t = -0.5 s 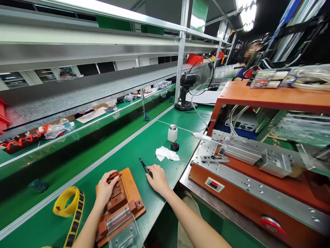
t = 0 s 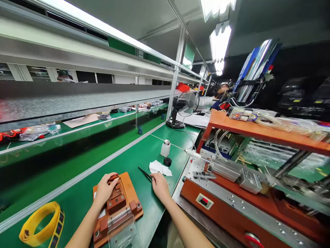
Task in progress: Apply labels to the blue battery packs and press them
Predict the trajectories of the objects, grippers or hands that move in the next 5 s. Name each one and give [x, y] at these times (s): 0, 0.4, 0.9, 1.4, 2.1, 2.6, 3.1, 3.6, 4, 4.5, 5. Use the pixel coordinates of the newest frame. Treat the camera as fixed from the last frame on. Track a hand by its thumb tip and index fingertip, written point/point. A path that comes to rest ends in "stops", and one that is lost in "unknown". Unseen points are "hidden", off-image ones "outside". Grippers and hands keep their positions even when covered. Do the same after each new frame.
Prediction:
right hand: [155, 178]/[150, 176] [137, 171]/[135, 168] [125, 171]/[122, 172] [122, 173]/[120, 173] [122, 175]/[121, 172] stops

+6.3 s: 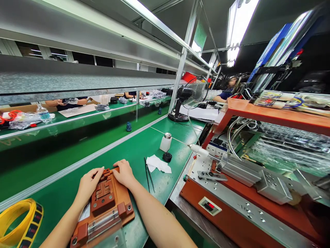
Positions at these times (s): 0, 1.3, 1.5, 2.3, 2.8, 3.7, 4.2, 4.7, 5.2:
blue battery pack: [129, 127] [129, 127] [129, 127] [129, 127] [129, 127] [129, 127] [129, 127] [103, 125] [37, 159]
left hand: [104, 169]/[105, 172] [105, 169]/[105, 172] [105, 169]/[105, 172] [105, 169]/[105, 172] [105, 168]/[105, 172] [107, 171]/[107, 171] [106, 170]/[108, 170] [104, 168]/[107, 167] [86, 166]/[96, 164]
right hand: [113, 170]/[113, 166] [112, 171]/[113, 166] [112, 171]/[113, 166] [112, 171]/[113, 166] [112, 171]/[113, 166] [113, 172]/[113, 167] [119, 142]/[120, 143] [116, 131]/[117, 128] [97, 158]/[94, 153]

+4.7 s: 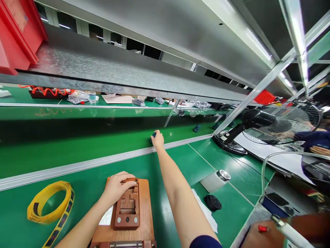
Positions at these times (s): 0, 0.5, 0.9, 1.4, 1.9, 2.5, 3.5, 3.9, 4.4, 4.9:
blue battery pack: [154, 136] [131, 181] [121, 203] [124, 216] [123, 227] stops
black tweezers: [187, 228] [187, 228] [187, 228] [187, 228] [187, 228] [175, 211] [102, 217] [99, 223] [153, 210] [152, 212]
yellow label roll: [52, 205] [52, 205] [52, 205] [52, 205] [52, 205] outside outside outside outside outside
left hand: [134, 181]/[136, 180] [121, 176]/[129, 174] [116, 191]/[125, 193] outside outside [79, 196]/[77, 199] [50, 241]/[50, 242] [55, 227]/[58, 228] [70, 209]/[63, 191] outside
right hand: [151, 136]/[153, 132] [140, 182]/[135, 168] [117, 230]/[122, 181] [119, 239]/[121, 197] [150, 229]/[148, 205] [181, 225]/[178, 215] [87, 218]/[95, 201] [82, 223]/[92, 208] [136, 214]/[139, 206] [137, 217]/[139, 211]

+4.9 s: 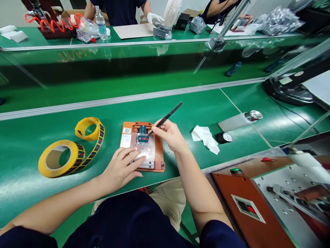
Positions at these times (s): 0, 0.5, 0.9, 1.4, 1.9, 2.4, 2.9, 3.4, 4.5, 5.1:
blue battery pack: [143, 135] [143, 135] [143, 135] [143, 135] [143, 135] [142, 135] [142, 137] [150, 135] [148, 140] [205, 162]
black tweezers: [164, 119] [164, 120] [164, 120] [188, 122] [177, 137] [179, 141] [179, 141] [179, 141] [179, 141] hidden
clear hinged jig lid: [143, 149] [143, 150] [143, 149] [143, 149] [140, 184] [143, 184] [142, 187] stops
left hand: [140, 172]/[145, 159] [139, 170]/[145, 159] [144, 169]/[147, 148] [146, 157]/[142, 129] [136, 204]/[142, 199] [140, 187]/[148, 183] [138, 186]/[147, 183] [150, 124]/[151, 116] [155, 126]/[152, 135] [220, 184]/[209, 160]
right hand: [152, 128]/[154, 127] [152, 128]/[154, 127] [151, 128]/[154, 127] [173, 124]/[176, 123] [172, 141]/[173, 132] [149, 142]/[141, 138] [140, 142]/[145, 133] [148, 147]/[154, 132] [149, 146]/[145, 141] [197, 173]/[219, 160]

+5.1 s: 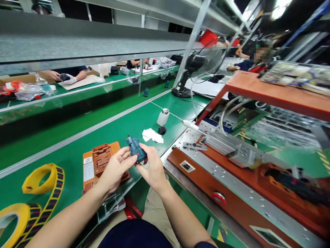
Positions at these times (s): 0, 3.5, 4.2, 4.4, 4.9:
blue battery pack: [137, 149] outside outside stops
yellow label roll: [13, 224] [13, 224] [21, 224] [25, 220] [14, 225]
left hand: [139, 156]/[139, 148] [14, 151]/[9, 153] [51, 178]/[57, 159] [54, 167]/[57, 151] [28, 216]/[19, 202]

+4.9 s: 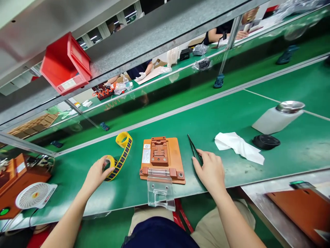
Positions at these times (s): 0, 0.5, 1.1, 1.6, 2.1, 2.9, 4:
black tweezers: [195, 151] [193, 151] [194, 148] [204, 136] [213, 146] stops
left hand: [112, 166]/[110, 156] [114, 154]/[110, 148] [161, 133]/[163, 136] stops
right hand: [196, 156]/[197, 150] [195, 157]/[196, 151] [202, 156]/[200, 149] [205, 145]/[204, 136] [171, 134]/[168, 134] stops

